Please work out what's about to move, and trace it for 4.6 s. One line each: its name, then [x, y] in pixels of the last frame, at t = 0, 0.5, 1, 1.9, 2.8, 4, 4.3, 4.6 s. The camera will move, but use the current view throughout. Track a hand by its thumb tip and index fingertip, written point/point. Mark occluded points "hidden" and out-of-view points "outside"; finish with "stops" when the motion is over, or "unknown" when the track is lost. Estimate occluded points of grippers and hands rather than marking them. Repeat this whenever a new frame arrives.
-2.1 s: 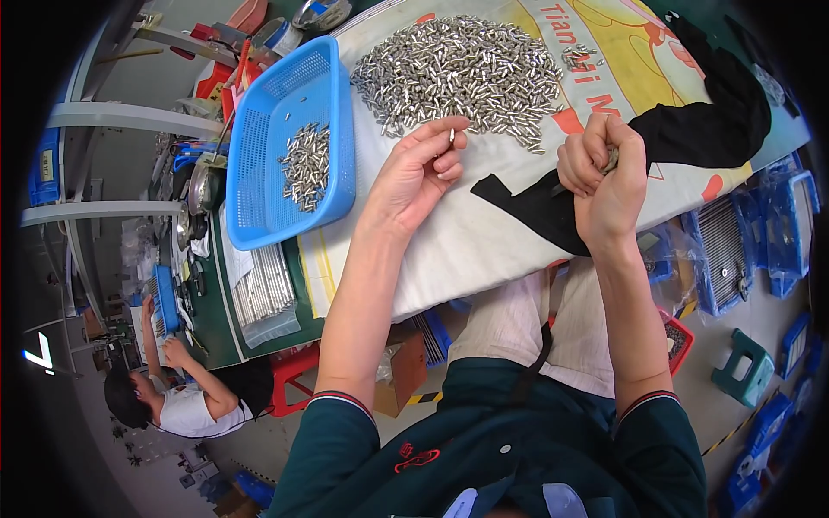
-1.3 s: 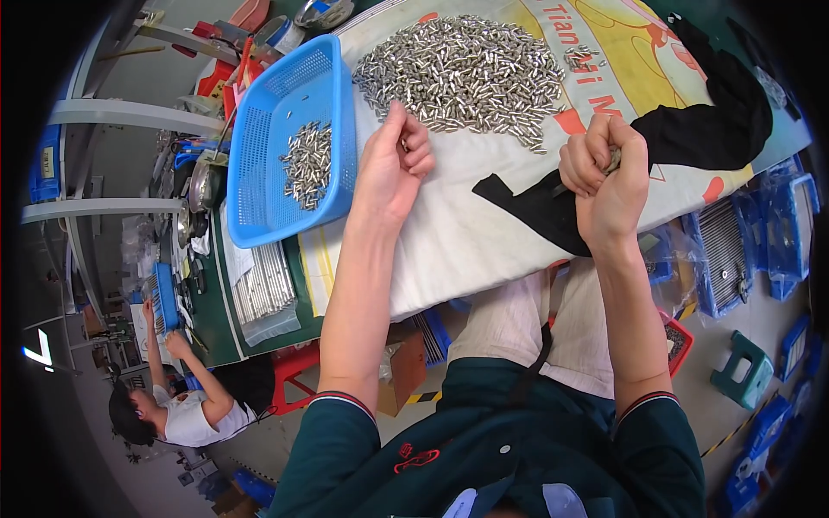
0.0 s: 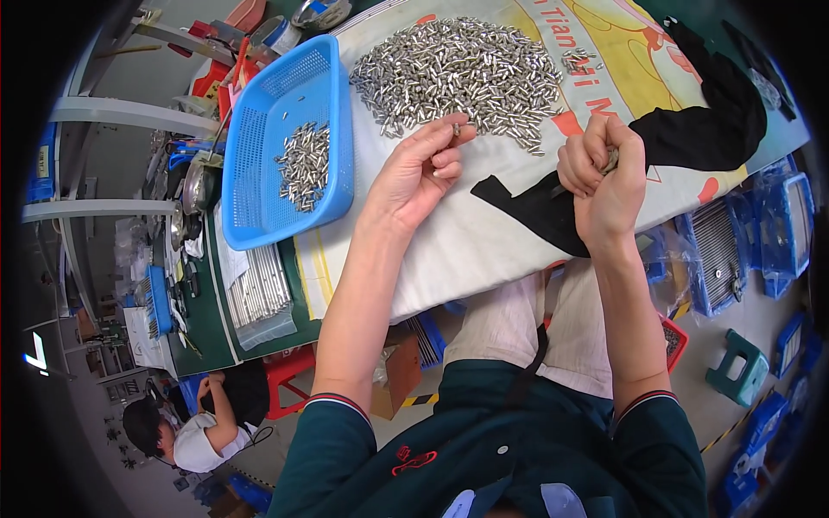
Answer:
small silver metal pin: [457, 129] [455, 131] [458, 130] [525, 202] [525, 203] [524, 203] [508, 180] [488, 155]
left hand: [444, 128]/[458, 117] [443, 129]/[453, 122] [441, 125]/[449, 127] [512, 206]/[509, 199] [514, 208]/[507, 204] [519, 209]/[516, 201] [523, 180]/[518, 181] [478, 148]/[492, 144]

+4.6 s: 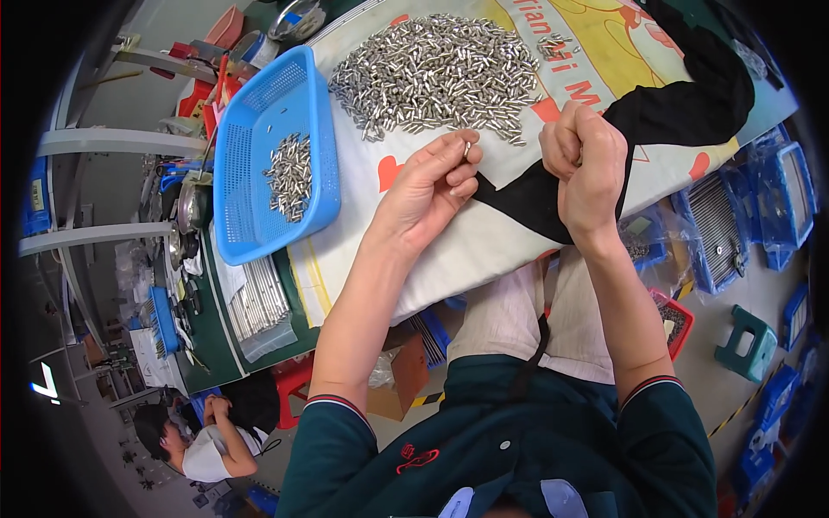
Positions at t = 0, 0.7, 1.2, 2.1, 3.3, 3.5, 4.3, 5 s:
small silver metal pin: hidden hidden hidden hidden [519, 193] [519, 192] [514, 186] [435, 132]
left hand: [455, 143]/[469, 138] [251, 132]/[238, 121] [418, 134]/[412, 129] [480, 171]/[478, 163] [509, 198]/[500, 196] [511, 198]/[500, 195] [509, 195]/[505, 187] [426, 130]/[439, 123]

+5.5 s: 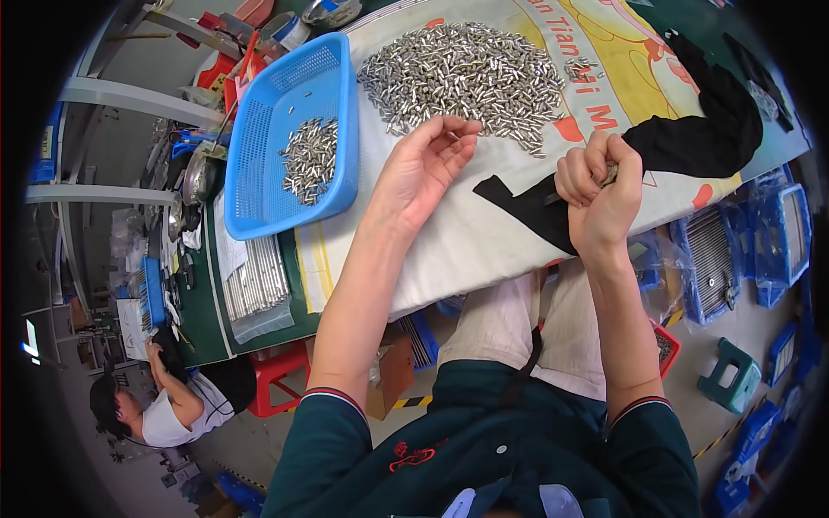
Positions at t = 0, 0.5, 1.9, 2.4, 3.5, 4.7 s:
left hand: [432, 118]/[451, 120] [439, 139]/[434, 136] [483, 118]/[487, 125] [493, 130]/[501, 133] [500, 137]/[502, 134] [525, 213]/[520, 202]
right hand: [608, 136]/[600, 176] [607, 138]/[602, 178] [614, 126]/[617, 163] [615, 127]/[618, 165] [614, 127]/[615, 165] [605, 135]/[600, 172]

